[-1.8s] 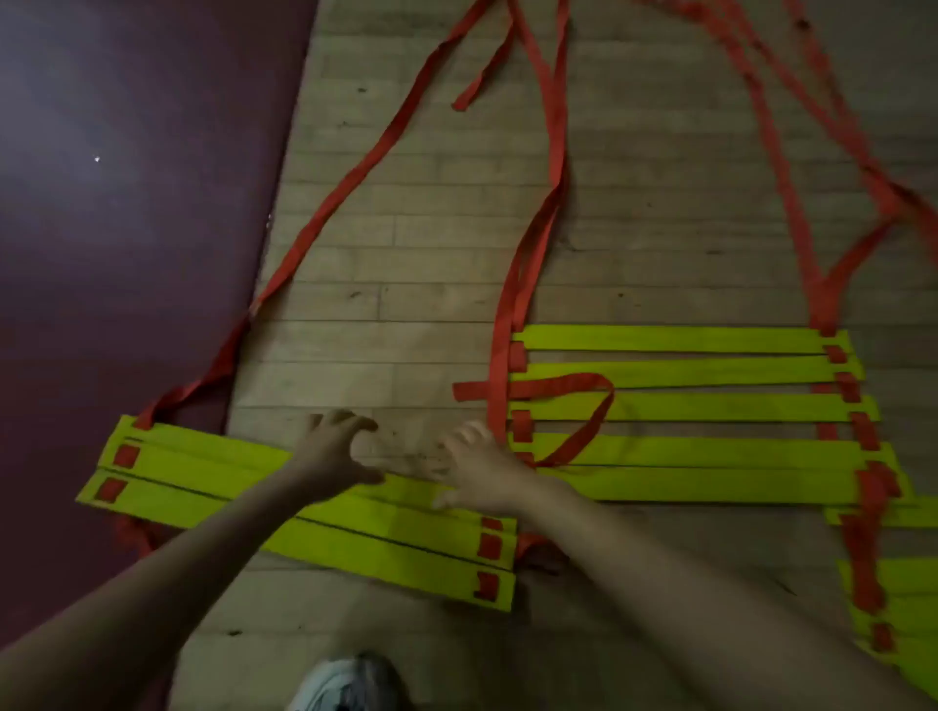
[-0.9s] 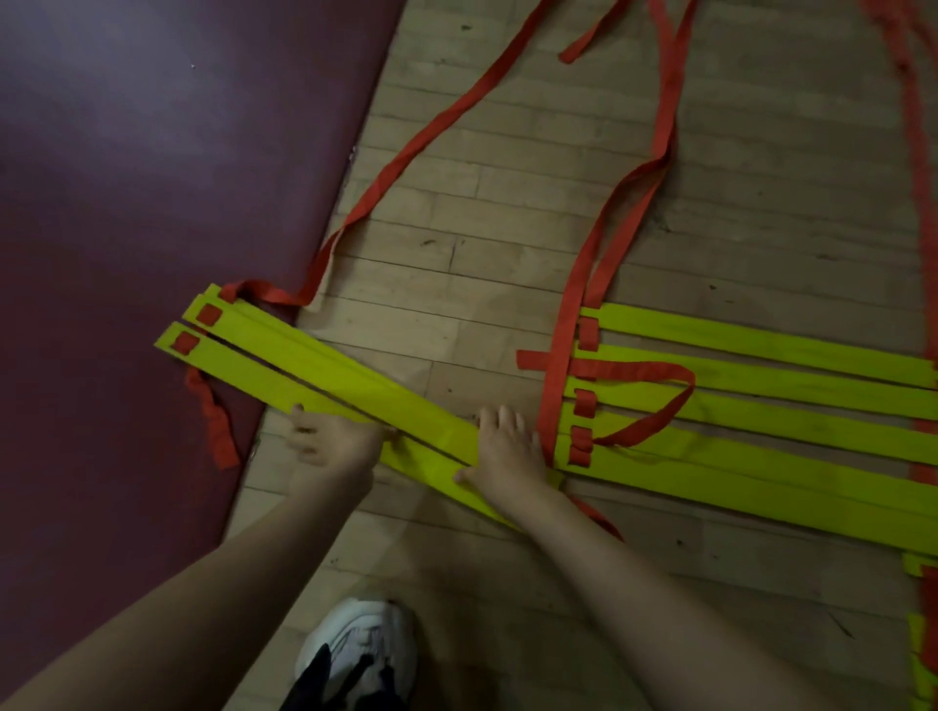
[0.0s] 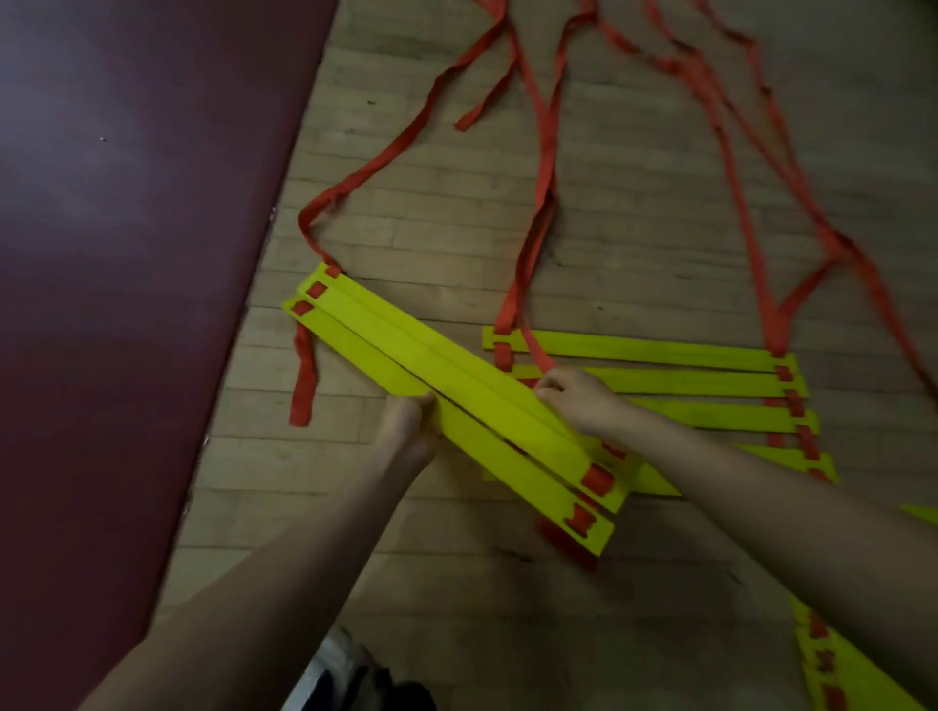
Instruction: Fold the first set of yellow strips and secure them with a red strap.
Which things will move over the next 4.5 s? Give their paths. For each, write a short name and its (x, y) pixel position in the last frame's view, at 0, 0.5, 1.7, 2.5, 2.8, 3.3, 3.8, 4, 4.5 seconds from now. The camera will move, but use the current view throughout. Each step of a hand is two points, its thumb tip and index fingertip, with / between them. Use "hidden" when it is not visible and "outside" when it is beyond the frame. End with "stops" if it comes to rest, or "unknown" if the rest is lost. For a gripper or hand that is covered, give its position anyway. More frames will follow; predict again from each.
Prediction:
set of yellow strips: (447, 391) (513, 407) (524, 417) (495, 382) (490, 383) (490, 380) (532, 402) (540, 404) (569, 439)
red strap: (533, 257) (533, 257) (533, 257) (533, 257) (533, 257) (572, 393) (562, 392) (557, 388) (566, 332)
left hand: (433, 400)/(434, 383) (493, 405)/(488, 397) (497, 393)/(507, 400) (499, 383)/(489, 357) (497, 386)/(482, 366) (502, 389)/(482, 359) (539, 423)/(538, 389) (540, 399)/(553, 396) (561, 429)/(576, 416)
right hand: (537, 387)/(533, 394) (582, 425)/(578, 419) (573, 457)/(563, 437) (604, 452)/(598, 486) (616, 438)/(622, 452) (616, 455)/(612, 456) (583, 420)/(588, 417) (574, 406)/(578, 403) (585, 326)/(591, 320)

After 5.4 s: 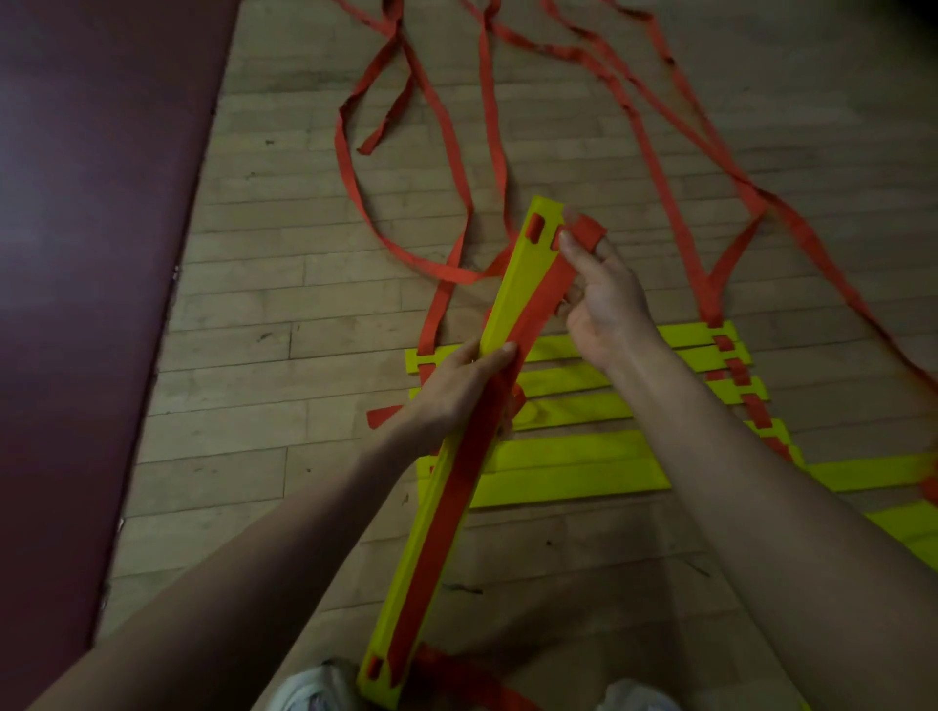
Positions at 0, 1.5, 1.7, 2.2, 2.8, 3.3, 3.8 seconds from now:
set of yellow strips: (469, 425) outside outside hidden outside outside outside
red strap: (564, 264) (642, 324) (749, 276) (844, 290) (745, 196) (712, 261) (758, 310)
left hand: (517, 346)/(511, 360) (686, 362)/(456, 508) unknown
right hand: (558, 238)/(559, 219) (736, 446)/(736, 196) unknown

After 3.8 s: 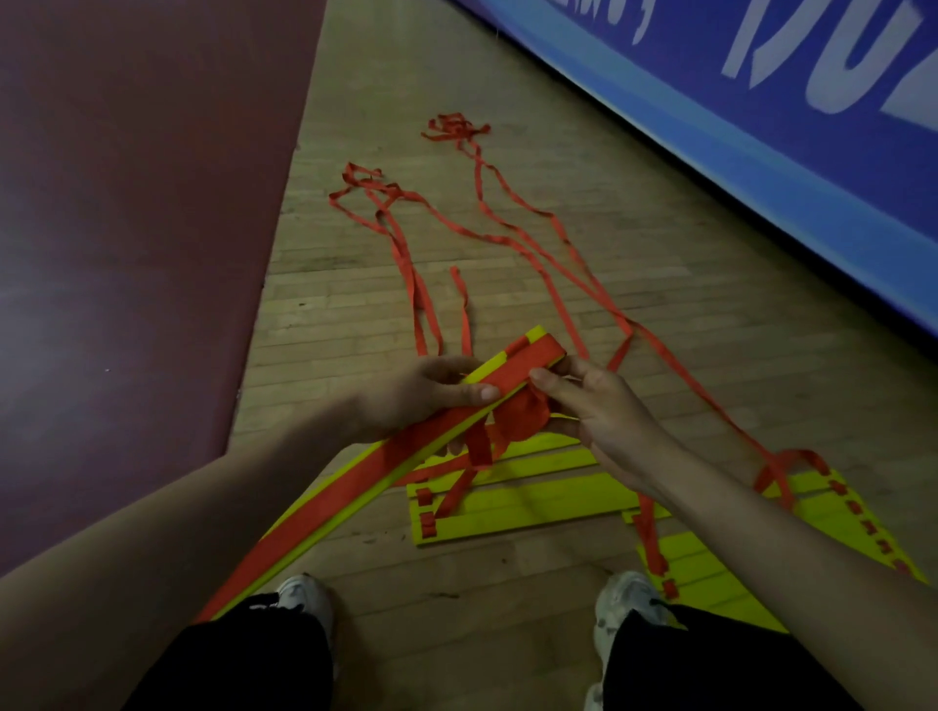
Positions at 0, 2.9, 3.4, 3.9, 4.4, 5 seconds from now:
set of yellow strips: (384, 463) (395, 474) (397, 467) (406, 467) (401, 467) (406, 461)
left hand: (498, 392)/(508, 385) (539, 415)/(523, 418) (508, 399)/(515, 382) (505, 359)/(523, 379) (526, 411)/(533, 373) (532, 374)/(533, 377)
right hand: (531, 371)/(526, 370) (530, 347)/(541, 352) (536, 343)/(541, 344) (542, 337)/(550, 341) (539, 334)/(551, 339) (526, 334)/(530, 339)

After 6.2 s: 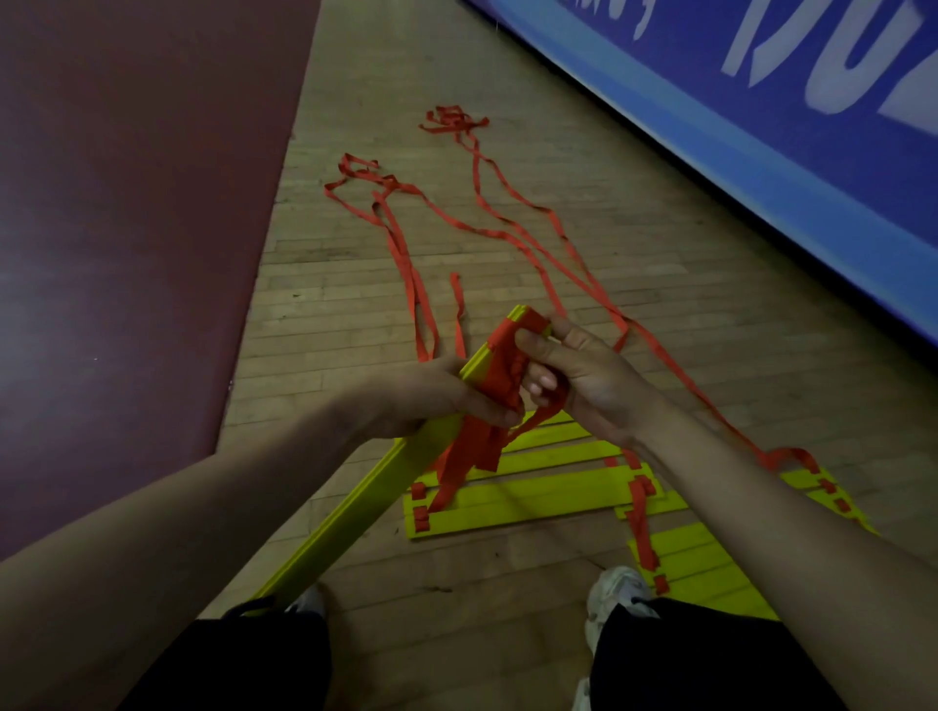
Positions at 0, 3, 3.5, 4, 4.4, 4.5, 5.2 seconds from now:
set of yellow strips: (407, 460) (367, 453) (374, 457) (387, 457) (417, 420) (486, 369) (410, 421)
red strap: (501, 381) (513, 380) (504, 360) (538, 344) (549, 353) (552, 354) (532, 377)
left hand: (512, 429)/(519, 411) (490, 327)/(492, 392) unknown
right hand: (519, 339)/(521, 337) (494, 384)/(479, 377) (493, 383)/(483, 343) (522, 340)/(527, 333) (527, 336)/(533, 340) (526, 336)/(532, 341) (515, 354)/(515, 359)

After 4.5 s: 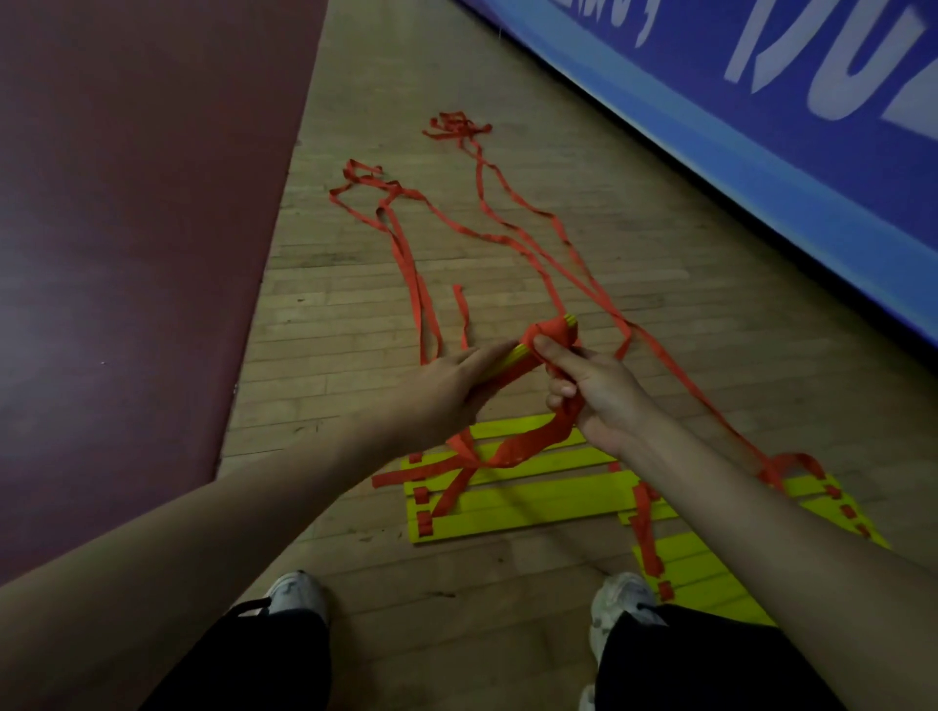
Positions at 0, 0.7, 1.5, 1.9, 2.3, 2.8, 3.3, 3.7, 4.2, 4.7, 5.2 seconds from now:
set of yellow strips: (491, 374) (415, 425) (392, 428) (399, 426) (406, 445) (420, 439) (407, 424) (421, 408) (429, 419) (437, 406) (498, 331)
red strap: (557, 359) (537, 381) (538, 353) (542, 342) (551, 339) (567, 334) (553, 336) (561, 320) (568, 330) (552, 335) (545, 325)
left hand: (498, 386)/(516, 327) (477, 373)/(496, 334) (477, 350)/(474, 343) (477, 350)/(480, 354) (497, 369)/(508, 375) (505, 378)/(505, 383) (494, 361)/(506, 354) (499, 355)/(514, 356) (540, 371)/(534, 369) (509, 355)/(531, 294) (496, 349)/(523, 286)
right hand: (530, 341)/(537, 346) (519, 359)/(520, 364) (519, 359)/(520, 357) (521, 357)/(518, 352) (525, 347)/(537, 346) (538, 330)/(550, 350) (532, 358)/(540, 354) (535, 347)/(546, 339) (541, 337)/(554, 345) (530, 343)/(542, 351) (539, 347)/(530, 348)

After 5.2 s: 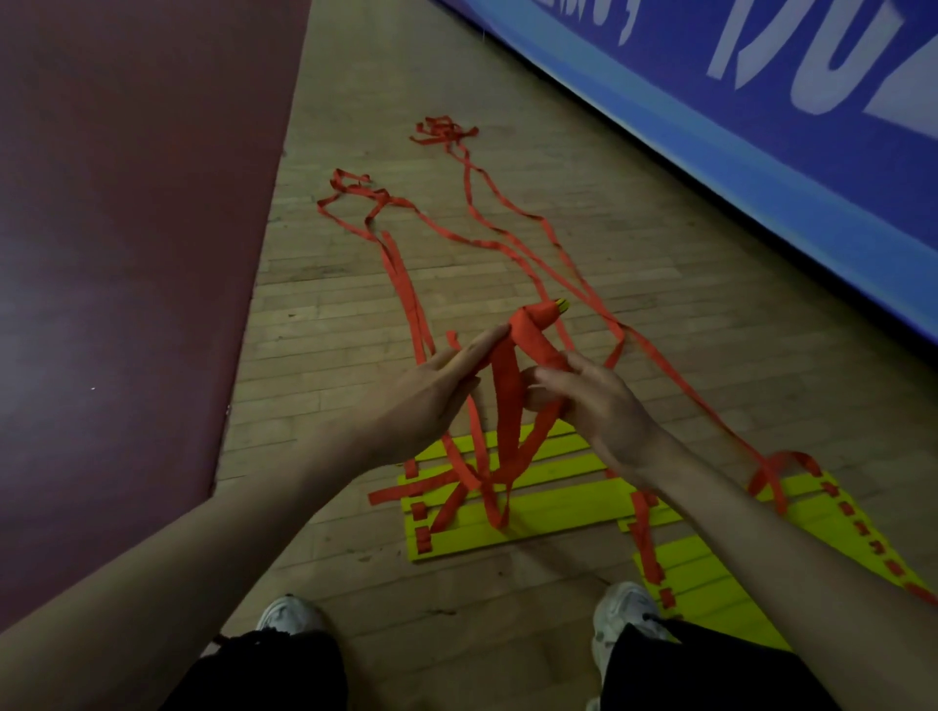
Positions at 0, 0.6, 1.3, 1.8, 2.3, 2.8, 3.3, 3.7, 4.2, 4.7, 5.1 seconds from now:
set of yellow strips: (484, 359) (398, 443) (408, 435) (439, 427) (468, 415) (454, 411) (463, 404) (475, 399) (470, 411) (468, 431) (475, 409)
red strap: (531, 352) (525, 360) (528, 353) (561, 346) (590, 347) (573, 340) (586, 328) (596, 333) (577, 346) (582, 343) (574, 364)
left hand: (483, 377)/(506, 314) (481, 370)/(499, 305) (484, 355)/(494, 347) (502, 357)/(512, 380) (513, 382)/(523, 373) (506, 359)/(508, 366) (505, 374)/(511, 385) (541, 391)/(525, 379) (525, 369)/(526, 364) (524, 378)/(558, 307) (505, 376)/(548, 312)
right hand: (525, 374)/(516, 375) (514, 379)/(513, 374) (516, 378)/(517, 367) (533, 362)/(534, 352) (563, 334)/(572, 346) (545, 349)/(554, 354) (547, 359)/(523, 334) (558, 335)/(574, 344) (550, 345)/(551, 345) (559, 354)/(569, 356) (572, 342)/(574, 353)

